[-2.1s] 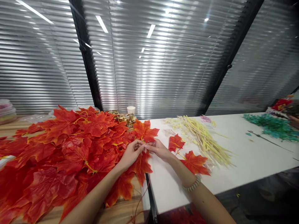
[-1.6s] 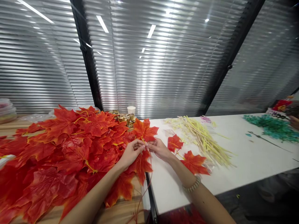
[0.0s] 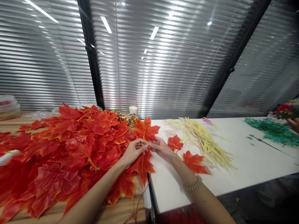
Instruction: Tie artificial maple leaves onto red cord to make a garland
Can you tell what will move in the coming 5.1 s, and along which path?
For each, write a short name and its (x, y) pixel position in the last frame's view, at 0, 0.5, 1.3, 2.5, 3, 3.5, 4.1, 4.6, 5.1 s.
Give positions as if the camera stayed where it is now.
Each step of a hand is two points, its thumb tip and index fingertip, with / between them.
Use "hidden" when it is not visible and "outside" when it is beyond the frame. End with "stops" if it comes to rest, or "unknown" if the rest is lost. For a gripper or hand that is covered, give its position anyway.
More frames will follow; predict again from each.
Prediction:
orange-red artificial maple leaf: (147, 130) (148, 132) (152, 128) (171, 121) (170, 121) (168, 122) (166, 122) (164, 123) (164, 123)
red artificial maple leaf: (144, 165) (143, 164) (145, 160) (156, 143) (156, 142) (154, 140) (153, 141) (153, 144) (152, 145)
thin red cord: (147, 186) (148, 185) (144, 184) (141, 177) (142, 178) (142, 175) (141, 176) (142, 178) (143, 178)
left hand: (150, 145)/(149, 146) (151, 146)/(149, 147) (150, 144)/(149, 147) (154, 155)/(156, 160) (155, 157)/(156, 162) (153, 153)/(152, 159) (154, 154)/(155, 159) (157, 158)/(157, 163) (158, 161)/(157, 166)
right hand: (149, 145)/(151, 142) (149, 144)/(152, 145) (151, 141)/(152, 142) (164, 130)/(164, 132) (162, 131)/(163, 132) (161, 131)/(162, 132) (160, 132)/(160, 132) stops

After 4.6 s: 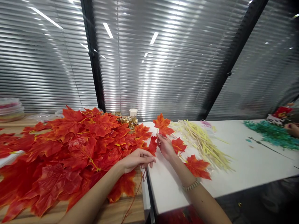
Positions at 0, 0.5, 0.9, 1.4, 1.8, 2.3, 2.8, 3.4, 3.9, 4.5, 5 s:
orange-red artificial maple leaf: (163, 125) (163, 125) (163, 125) (163, 125) (163, 125) (162, 125) (159, 126) (159, 125) (158, 125) stops
left hand: (156, 159)/(156, 164) (157, 162)/(156, 168) (156, 162)/(156, 166) (157, 161)/(156, 166) (157, 162)/(156, 167) (157, 164)/(156, 168) (159, 168)/(156, 173) stops

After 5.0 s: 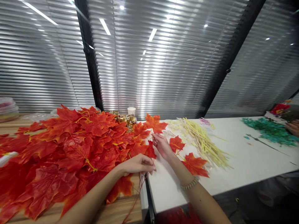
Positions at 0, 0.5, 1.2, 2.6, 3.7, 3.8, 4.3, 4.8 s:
orange-red artificial maple leaf: (155, 124) (155, 124) (156, 123) (155, 125) (145, 131) (148, 128) (154, 128) (155, 127)
red artificial maple leaf: (149, 150) (150, 149) (149, 148) (149, 148) (152, 156) (151, 155) (147, 157) (149, 155)
thin red cord: (142, 183) (142, 182) (140, 181) (140, 181) (147, 179) (147, 179) (138, 180) (140, 189)
left hand: (158, 170)/(154, 174) (157, 168)/(154, 172) (154, 160)/(154, 163) (152, 158)/(152, 155) (149, 150)/(146, 149) (149, 150)/(146, 150) (148, 144)/(147, 149) (148, 143)/(149, 146)
right hand: (153, 134)/(153, 135) (154, 134)/(154, 135) (154, 135)/(155, 136) (152, 137)/(153, 138) (146, 141)/(146, 144) (146, 142)/(147, 144) (147, 140)/(147, 145) (150, 135)/(151, 141)

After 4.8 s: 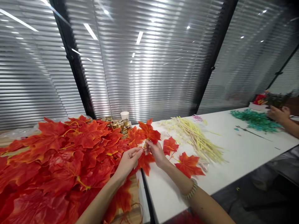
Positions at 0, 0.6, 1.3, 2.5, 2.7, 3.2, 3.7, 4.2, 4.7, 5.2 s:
orange-red artificial maple leaf: (149, 132) (142, 131) (160, 122) (168, 122) (169, 125) (170, 148) (166, 149) stops
red artificial maple leaf: (146, 162) (145, 162) (151, 147) (154, 142) (150, 136) (141, 140) stops
thin red cord: (140, 202) (126, 201) (137, 182) (141, 182) (139, 179) (137, 177) (139, 174) (139, 174) (120, 168) (120, 169)
left hand: (143, 150)/(145, 152) (139, 147)/(139, 156) (146, 155)/(148, 152) (147, 162)/(146, 157) (144, 156)/(144, 152) (141, 152)/(140, 149) (140, 151)/(137, 150) (140, 152)/(138, 152) stops
right hand: (146, 140)/(147, 147) (141, 149)/(139, 147) (154, 135)/(154, 135) (159, 134)/(161, 129) (157, 136)/(157, 131) (146, 143)/(146, 148) (137, 160)/(139, 163) (140, 158)/(141, 160) (140, 154)/(140, 160) (137, 160)/(139, 164)

